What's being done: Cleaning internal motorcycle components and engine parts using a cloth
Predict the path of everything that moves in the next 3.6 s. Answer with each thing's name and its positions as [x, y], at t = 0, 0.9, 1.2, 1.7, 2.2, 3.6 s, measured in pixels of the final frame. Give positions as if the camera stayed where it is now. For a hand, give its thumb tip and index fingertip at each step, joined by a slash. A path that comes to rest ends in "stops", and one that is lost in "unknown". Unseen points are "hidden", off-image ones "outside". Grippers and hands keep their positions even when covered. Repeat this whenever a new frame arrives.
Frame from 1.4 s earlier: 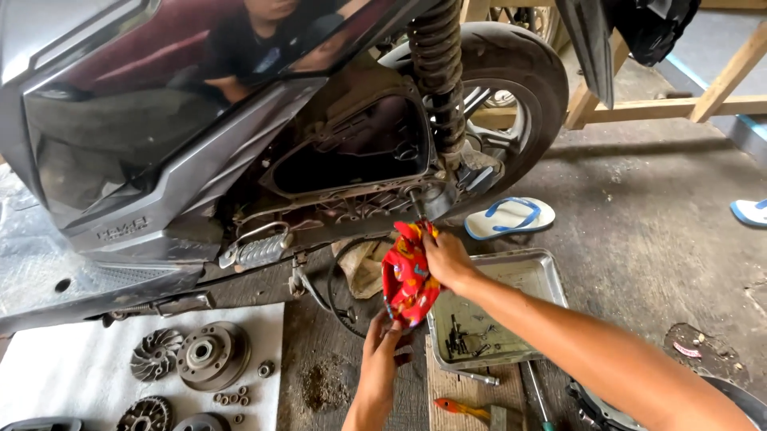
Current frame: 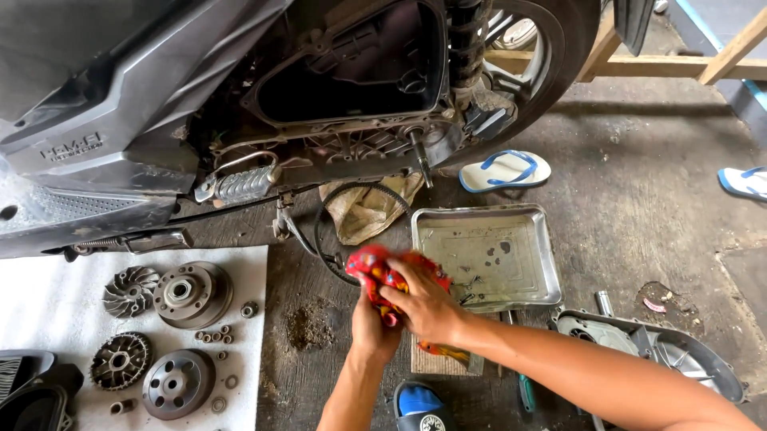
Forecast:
red patterned cloth: [389, 278] [393, 297] [380, 317] [454, 270] [535, 235] hidden
left hand: [365, 279]/[394, 270] [387, 304]/[383, 285] [402, 309]/[410, 298] [448, 321]/[459, 303] [387, 301]/[392, 288] outside
right hand: [403, 308]/[386, 294] [383, 309]/[389, 334] [367, 350]/[359, 299] [467, 275]/[456, 262] [559, 247]/[543, 214] [297, 371]/[281, 364]

